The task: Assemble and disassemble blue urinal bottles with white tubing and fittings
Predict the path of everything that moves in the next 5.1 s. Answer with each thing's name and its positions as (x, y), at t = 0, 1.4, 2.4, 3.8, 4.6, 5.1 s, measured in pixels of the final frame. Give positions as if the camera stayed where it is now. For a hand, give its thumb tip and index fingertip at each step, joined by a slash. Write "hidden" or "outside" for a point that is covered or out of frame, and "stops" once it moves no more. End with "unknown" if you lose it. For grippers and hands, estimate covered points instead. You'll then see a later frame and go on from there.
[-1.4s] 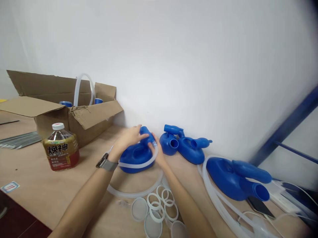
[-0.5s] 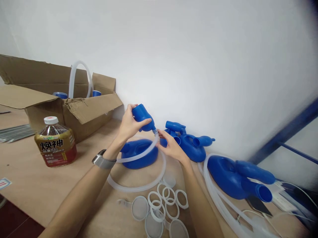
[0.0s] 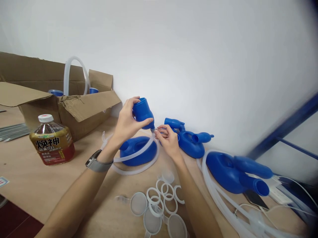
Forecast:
blue urinal bottle: (139, 151) (139, 151) (139, 151) (139, 151) (130, 148) (133, 144)
blue funnel attachment: (144, 114) (148, 117) (142, 130) (136, 123) (146, 131) (154, 131)
white plastic ring: hidden (116, 141) hidden hidden hidden (125, 130)
left hand: (151, 119)/(141, 104) (153, 116)/(140, 112) (147, 121)/(138, 106) (132, 108)/(130, 111) (145, 127)/(140, 127) (128, 138)/(127, 130)
right hand: (155, 130)/(157, 130) (155, 134)/(154, 125) (155, 145)/(145, 152) (153, 135)/(156, 130) (145, 145)/(151, 145) (149, 142)/(152, 140)

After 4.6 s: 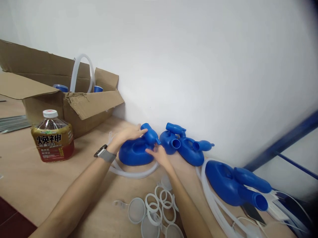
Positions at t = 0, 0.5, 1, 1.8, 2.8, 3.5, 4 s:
blue urinal bottle: (136, 152) (140, 147) (142, 148) (142, 149) (142, 153) stops
blue funnel attachment: (150, 134) (158, 136) stops
white plastic ring: hidden (127, 131) (128, 134) (125, 136) (121, 136) stops
left hand: (147, 130)/(142, 129) (130, 140)/(129, 131) (133, 138)/(122, 137) (128, 143)/(122, 140) (125, 139)/(121, 139) (126, 132)/(121, 137) (121, 124)/(118, 131)
right hand: (146, 148)/(151, 148) (150, 145)/(153, 143) (152, 144)/(153, 143) (151, 144)/(152, 142) (152, 145)/(170, 131) (146, 151)/(152, 137) (147, 150)/(153, 138)

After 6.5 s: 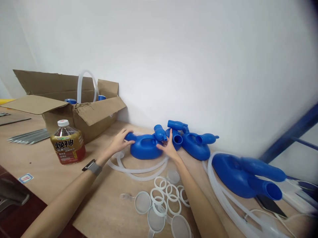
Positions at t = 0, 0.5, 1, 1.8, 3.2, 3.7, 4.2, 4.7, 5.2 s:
blue urinal bottle: (146, 147) (140, 140) (120, 126) (119, 128) stops
blue funnel attachment: (160, 134) (154, 126) (125, 111) (126, 115) stops
coiled white tubing: (139, 174) (139, 174) (139, 174) (133, 165) (277, 226) (282, 234) (286, 234) (279, 225) (279, 225)
blue urinal bottle: (174, 139) (174, 139) (174, 139) (174, 139) (174, 139) (174, 139) (174, 139) (171, 139) (160, 146)
blue funnel attachment: (177, 126) (177, 126) (177, 126) (177, 126) (177, 126) (177, 126) (177, 126) (177, 126) (167, 129)
left hand: (135, 140)/(133, 132) (133, 138)/(130, 132) (115, 124)/(109, 118) (108, 125)/(101, 122) (108, 135)/(98, 129) unknown
right hand: (156, 144)/(167, 128) (162, 141)/(164, 129) (152, 169)/(148, 155) (149, 170)/(146, 165) (310, 219)/(294, 205) outside/(299, 233) (239, 194)/(237, 186) (174, 147)/(179, 133) (163, 140)/(162, 130)

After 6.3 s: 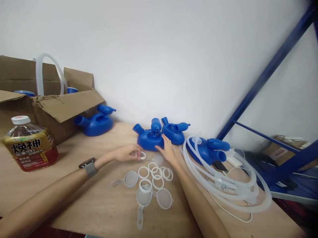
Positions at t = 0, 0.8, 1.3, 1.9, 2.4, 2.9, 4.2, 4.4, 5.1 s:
blue urinal bottle: (151, 139) (150, 143) (150, 147) (151, 146) (151, 147) (155, 145) (153, 144) (153, 145) (153, 148)
blue funnel attachment: (156, 126) (157, 128) (157, 131) (158, 131) (158, 130) (158, 128) (160, 129) stops
white plastic ring: (144, 172) (144, 172) (144, 172) (144, 172) (144, 172) (144, 172) hidden (147, 143) (150, 123)
right hand: (156, 145)/(161, 135) (158, 135)/(158, 132) (156, 138)/(158, 131) (156, 139)/(157, 130) (155, 138)/(157, 131) (156, 137)/(157, 133) (158, 137)/(158, 132) (159, 137)/(159, 132) (161, 129)/(161, 124)

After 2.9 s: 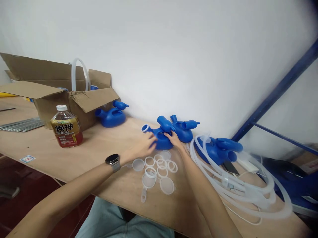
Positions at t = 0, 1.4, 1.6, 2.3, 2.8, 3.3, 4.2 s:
white plastic ring: (150, 161) hidden (154, 132) (158, 117) stops
right hand: (164, 132)/(165, 129) (166, 132)/(166, 128) (166, 132)/(167, 128) (168, 124)/(170, 120) (170, 124)/(175, 117) (171, 124)/(170, 121) (171, 124)/(171, 121)

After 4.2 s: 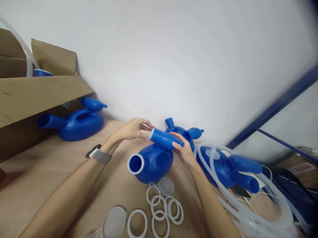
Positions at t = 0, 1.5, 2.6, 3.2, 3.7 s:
blue funnel attachment: (165, 139) (165, 139) (163, 131) (176, 132) (170, 141)
white plastic ring: (152, 134) (152, 133) hidden (159, 119) hidden
translucent round lid with strap: (114, 223) (113, 229) (142, 117) (150, 123) (146, 131)
left hand: (152, 142)/(154, 129) outside/(129, 212) (147, 133)/(135, 124) (153, 130)/(157, 111) (159, 130)/(163, 121)
right hand: (171, 141)/(169, 132) (173, 142)/(175, 126) (164, 140)/(169, 127) (196, 132)/(172, 135) (186, 133)/(156, 151)

